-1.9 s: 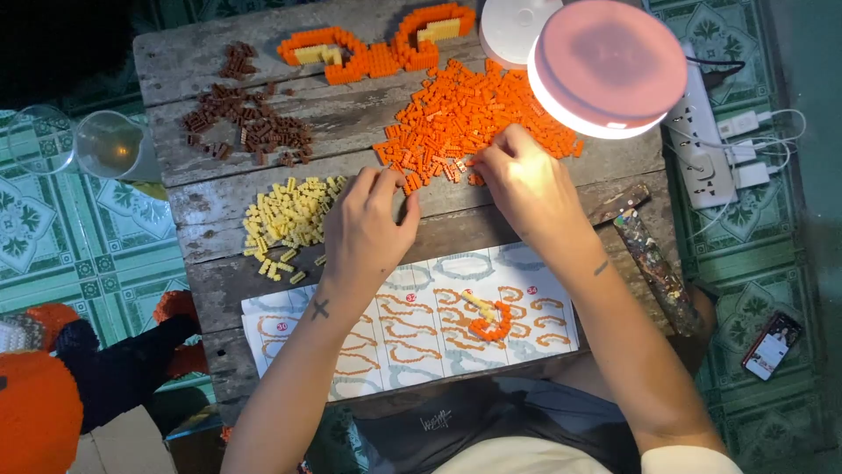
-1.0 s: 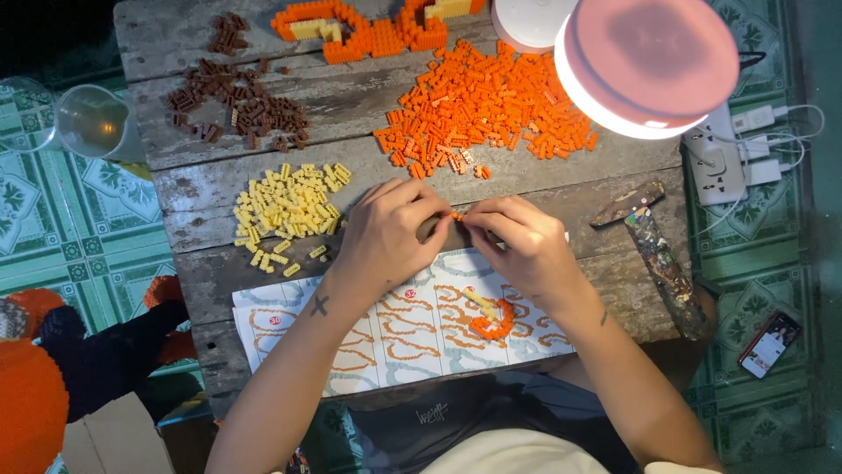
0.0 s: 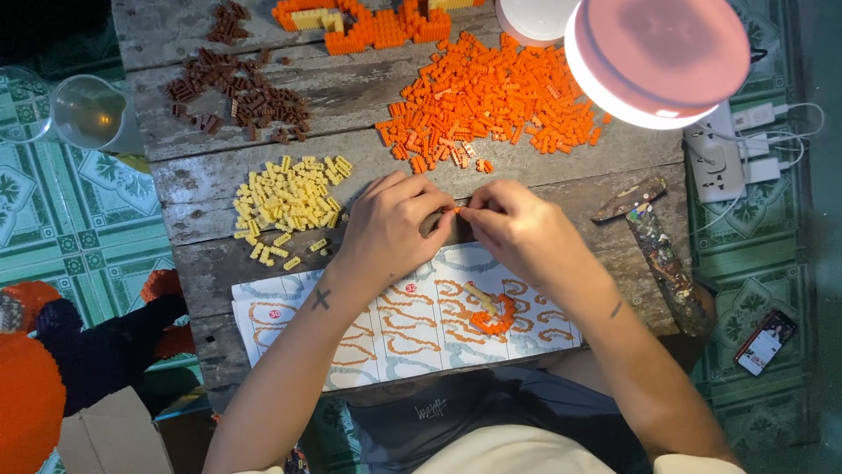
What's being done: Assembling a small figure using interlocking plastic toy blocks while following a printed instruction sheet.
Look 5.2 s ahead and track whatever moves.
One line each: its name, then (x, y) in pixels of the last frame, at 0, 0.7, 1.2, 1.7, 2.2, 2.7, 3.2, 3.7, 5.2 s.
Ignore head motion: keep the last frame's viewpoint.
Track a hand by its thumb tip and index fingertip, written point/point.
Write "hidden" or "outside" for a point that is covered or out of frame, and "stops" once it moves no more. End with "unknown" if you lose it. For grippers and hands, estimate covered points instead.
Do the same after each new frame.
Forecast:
curved orange and yellow block assembly: (492, 312) (492, 312) (492, 312) (492, 312) (492, 312) (492, 312) (501, 313) (499, 287) (491, 261)
straight orange block strip: (457, 208) (469, 222) (481, 228) (486, 228) (486, 228) (486, 229) (550, 288) (547, 281) (516, 243)
left hand: (447, 212)/(451, 203) (460, 224)/(457, 215) (473, 231)/(474, 227) (476, 231)/(473, 229) (476, 230)/(472, 230) (480, 229)/(477, 223) (493, 320)/(494, 297) (507, 292)/(513, 286) (506, 276)/(503, 271)
right hand: (484, 217)/(478, 215) (529, 198)/(522, 199) (518, 233)/(510, 235) (494, 231)/(492, 232) (498, 232)/(496, 236) (498, 231)/(500, 231) (576, 294)/(570, 283) (567, 295)/(568, 289) (522, 264)/(525, 253)

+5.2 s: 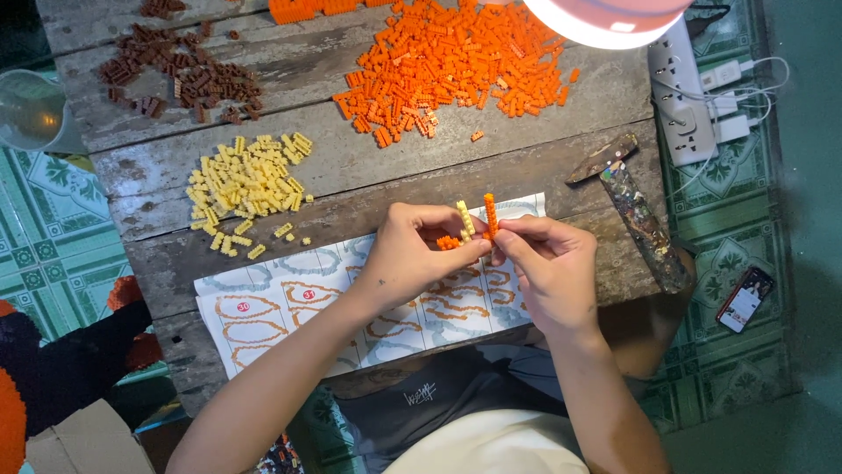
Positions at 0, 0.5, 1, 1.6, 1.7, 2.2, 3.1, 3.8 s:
curved orange and yellow block assembly: (466, 234) (463, 233) (456, 227) (485, 258) (492, 269) (523, 273) stops
straight orange block strip: (491, 215) (481, 215) (470, 204) (488, 242) (501, 258) (529, 250) (526, 242) (523, 238)
left hand: (482, 248)/(478, 243) (478, 247)/(470, 249) (483, 238)/(480, 213) (494, 259)/(500, 237) (486, 249)/(491, 234) (456, 209)/(463, 208) (447, 199)/(451, 196) (462, 167)/(472, 151)
right hand: (498, 235)/(500, 223) (490, 232)/(496, 224) (480, 221)/(486, 208) (510, 259)/(504, 246) (512, 273)/(510, 259) (545, 269)/(548, 260) (546, 249)/(540, 244) (527, 244)/(529, 238)

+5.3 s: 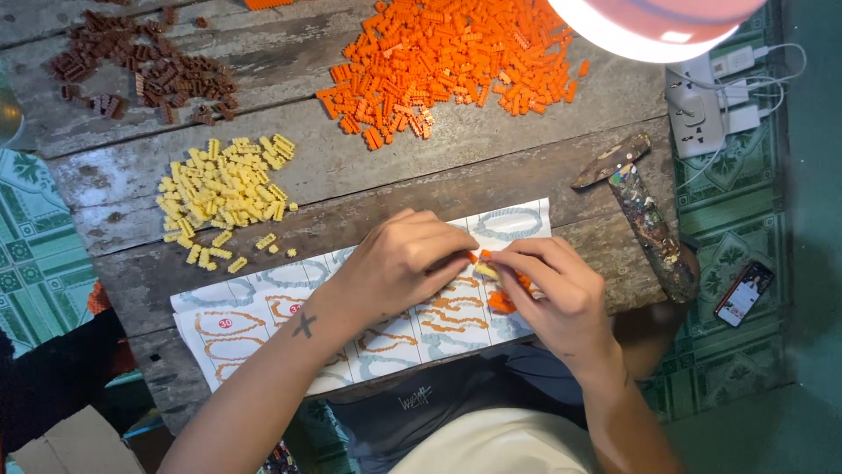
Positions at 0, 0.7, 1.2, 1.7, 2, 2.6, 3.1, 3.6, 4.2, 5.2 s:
curved orange and yellow block assembly: (500, 283) (490, 286) (491, 286) (492, 292) (504, 297) (516, 287) (512, 260) (469, 208) (464, 203) (473, 208)
small orange brick: hidden hidden hidden hidden hidden (473, 197) (453, 191) (435, 186) (437, 183) hidden
left hand: (468, 259)/(474, 252) (468, 257)/(464, 259) (463, 251)/(467, 252) (397, 157)/(413, 124) (408, 148)/(405, 142) (469, 200)/(475, 189) (446, 202)/(460, 193) (441, 194)/(435, 180) (440, 192)/(438, 176) (431, 203)/(433, 184)
right hand: (502, 257)/(492, 259) (494, 265)/(487, 262) (491, 267)/(487, 262) (484, 264)/(476, 256) (496, 268)/(491, 262) (509, 259)/(503, 258) (502, 235)/(498, 235) (461, 183)/(459, 183) (451, 181)/(451, 182) (417, 134)/(419, 123)

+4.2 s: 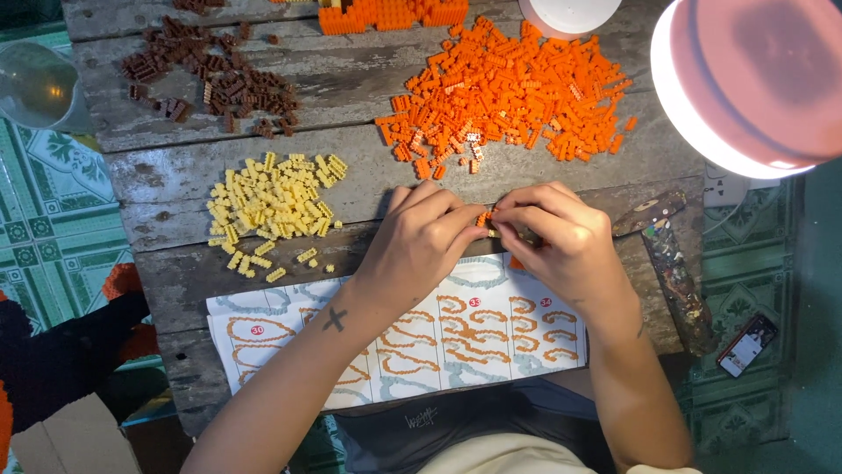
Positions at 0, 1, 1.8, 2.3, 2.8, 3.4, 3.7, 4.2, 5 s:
curved orange and yellow block assembly: (508, 241) (514, 246) (503, 235) (499, 230) (491, 229) (502, 234) (508, 237) (518, 241) (525, 252)
small orange brick: hidden (464, 158) (484, 223) (483, 225) (482, 226) hidden hidden hidden hidden
left hand: (485, 227)/(484, 211) (473, 236)/(478, 219) (476, 234)/(483, 216) (479, 235)/(483, 216) (476, 234)/(481, 219) (478, 236)/(482, 220) (477, 234)/(475, 225) (483, 240)/(495, 218) (498, 246)/(509, 221)
right hand: (498, 219)/(499, 220) (469, 170)/(474, 161) (486, 235)/(488, 238) (492, 233)/(490, 240) (491, 233)/(487, 240) (497, 242)/(501, 237) (503, 246)/(501, 241) (517, 250)/(516, 254) (506, 252)/(510, 262)

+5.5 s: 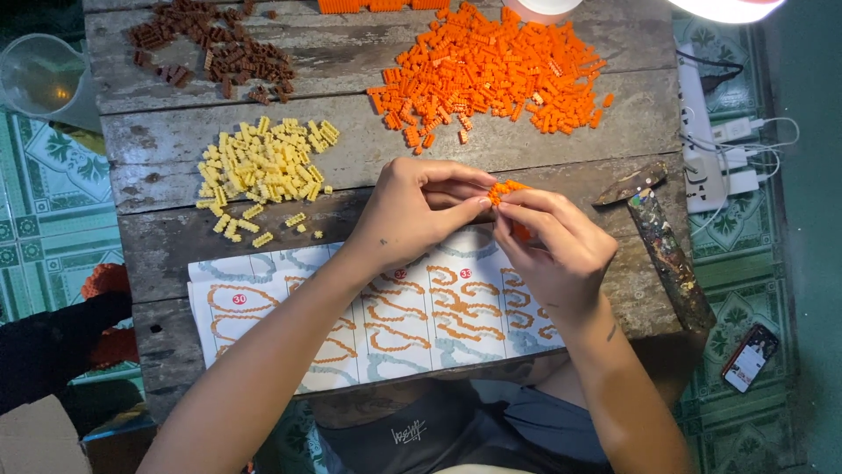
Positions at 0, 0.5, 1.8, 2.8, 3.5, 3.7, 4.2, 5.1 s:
curved orange and yellow block assembly: (510, 205) (510, 206) (513, 207) (514, 206) (516, 206) (515, 209) (503, 211) (482, 307)
left hand: (484, 204)/(494, 180) (484, 205)/(494, 181) (482, 205)/(493, 176) (480, 204)/(490, 176) (487, 203)/(493, 179) (485, 199)/(491, 177) (486, 194)/(489, 165) (510, 285)/(517, 279)
right hand: (492, 201)/(495, 207) (492, 200)/(491, 207) (505, 200)/(504, 202) (506, 200)/(504, 202) (504, 199)/(505, 201) (511, 195)/(519, 182) (518, 198)/(521, 189) (427, 129)/(432, 128)

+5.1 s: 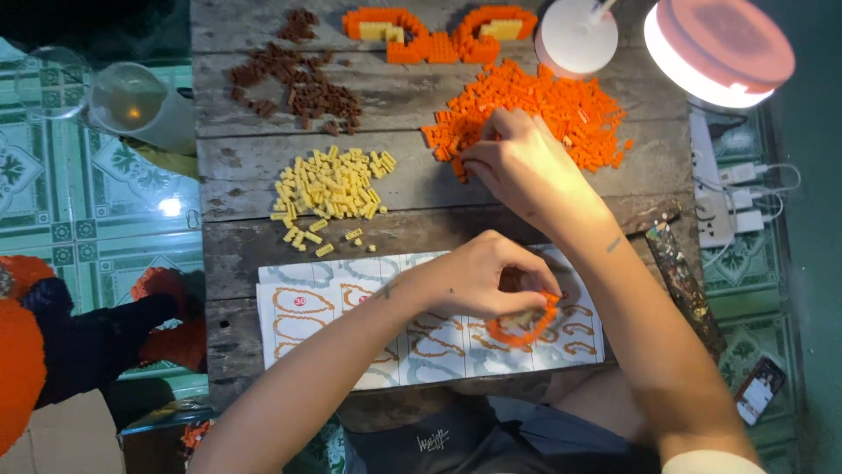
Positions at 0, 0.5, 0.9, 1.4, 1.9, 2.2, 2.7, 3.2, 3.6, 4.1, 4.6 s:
curved orange and yellow block assembly: (524, 320) (513, 301) (519, 297) (522, 299) (519, 300) (518, 298) (512, 294) (518, 295) (521, 296) (518, 295) (519, 302)
left hand: (550, 302)/(555, 297) (531, 299)/(528, 285) (521, 305)/(509, 296) (524, 306)/(510, 298) (522, 308)/(509, 297) (520, 308)/(513, 298) (517, 307)/(515, 294) (518, 310)/(515, 298) (520, 312)/(518, 298) (518, 311)/(517, 297) (528, 312)/(508, 301)
right hand: (474, 163)/(477, 162) (527, 199)/(536, 202) (565, 302)/(557, 299) (550, 300)/(548, 304) (549, 303)/(545, 302) (549, 308)/(546, 303) (549, 316)/(550, 317) (542, 303)/(541, 308) (543, 304)/(540, 310) (552, 311)/(546, 312) (546, 316)/(540, 303)

